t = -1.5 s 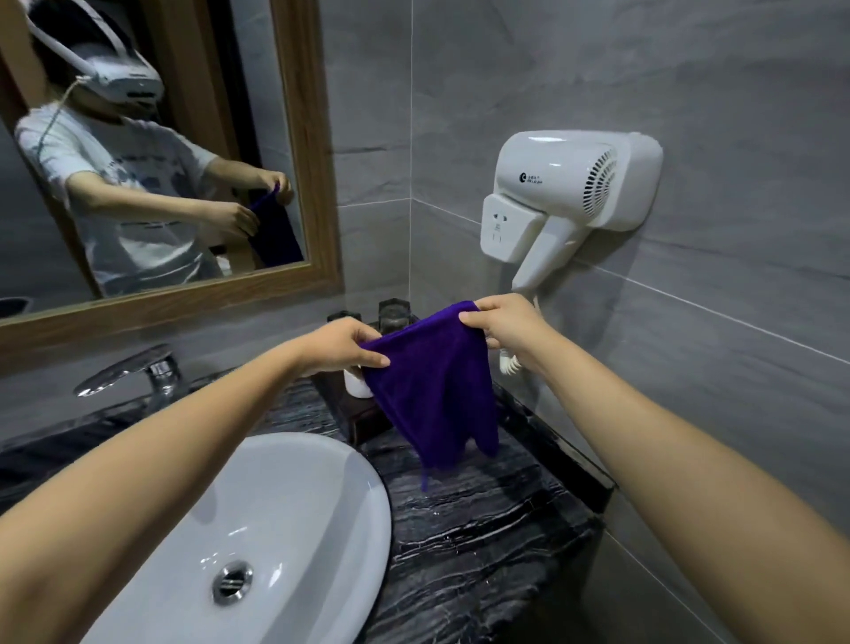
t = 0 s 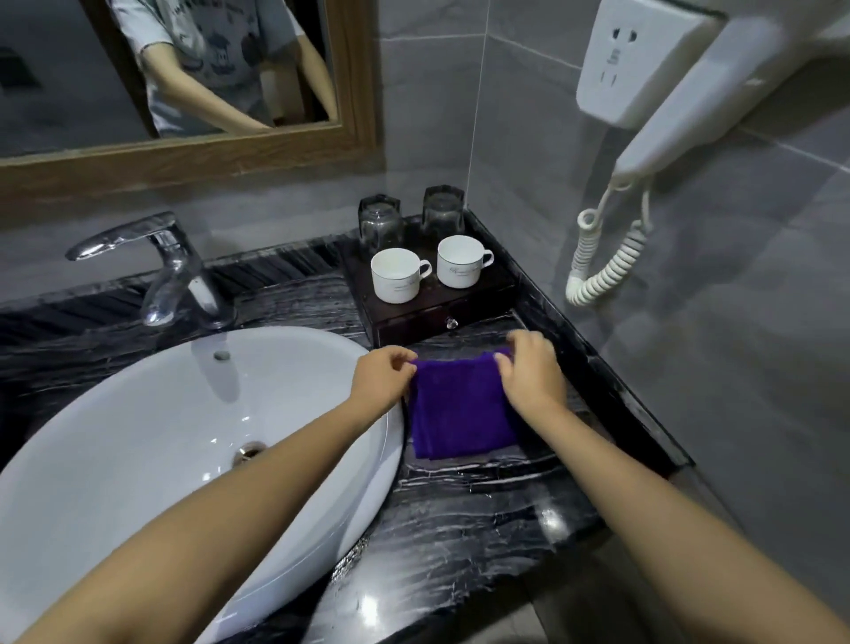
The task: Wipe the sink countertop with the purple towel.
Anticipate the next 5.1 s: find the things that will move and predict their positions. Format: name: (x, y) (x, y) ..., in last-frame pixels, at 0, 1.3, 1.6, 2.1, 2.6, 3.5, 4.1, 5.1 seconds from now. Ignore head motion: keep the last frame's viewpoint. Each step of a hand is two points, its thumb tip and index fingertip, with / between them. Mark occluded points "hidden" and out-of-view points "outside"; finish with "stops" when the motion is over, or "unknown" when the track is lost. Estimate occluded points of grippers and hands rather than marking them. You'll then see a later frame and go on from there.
purple towel: (462, 405) (438, 380) (463, 416) (484, 467) (513, 390) (528, 485) (496, 513) (493, 491)
left hand: (411, 368)/(419, 366) (407, 399)/(375, 369) (421, 440)/(386, 402) (425, 481)/(387, 426) (424, 483)/(391, 428) (414, 482)/(391, 431) (380, 536)/(374, 471) (381, 544)/(375, 469)
right hand: (497, 352)/(506, 339) (416, 398)/(399, 372) (436, 441)/(414, 411) (455, 495)/(429, 466) (489, 407)/(483, 370) (492, 474)/(522, 444) (436, 537)/(455, 455) (476, 429)/(481, 444)

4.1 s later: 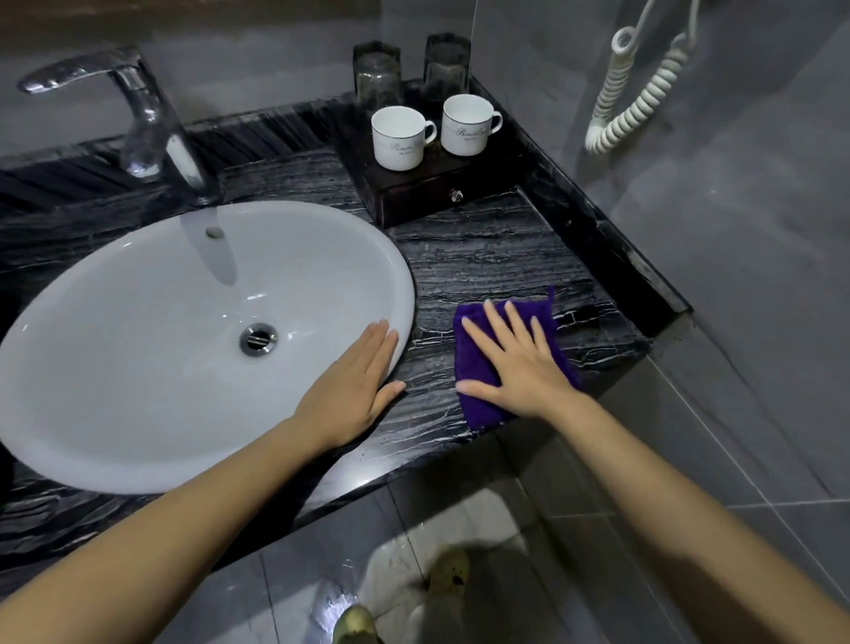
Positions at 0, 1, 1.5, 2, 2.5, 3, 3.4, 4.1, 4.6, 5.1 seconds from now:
purple towel: (509, 360) (505, 342) (499, 316) (417, 404) (524, 327) (486, 350) (369, 422) (334, 483) (100, 575) outside
left hand: (403, 378)/(389, 332) (405, 383)/(390, 328) (408, 381)/(391, 328) (359, 421)/(341, 371) (358, 423)/(341, 372) (363, 423)/(343, 371) (344, 440)/(334, 368) (328, 547)/(305, 489) (67, 619)/(75, 554) outside
right hand: (454, 380)/(467, 315) (490, 284)/(493, 302) (490, 307)/(499, 269) (391, 415)/(391, 384) (520, 322)/(519, 287) (483, 344)/(478, 307) (336, 472)/(348, 424) (351, 478)/(324, 428) (115, 560)/(123, 513) outside

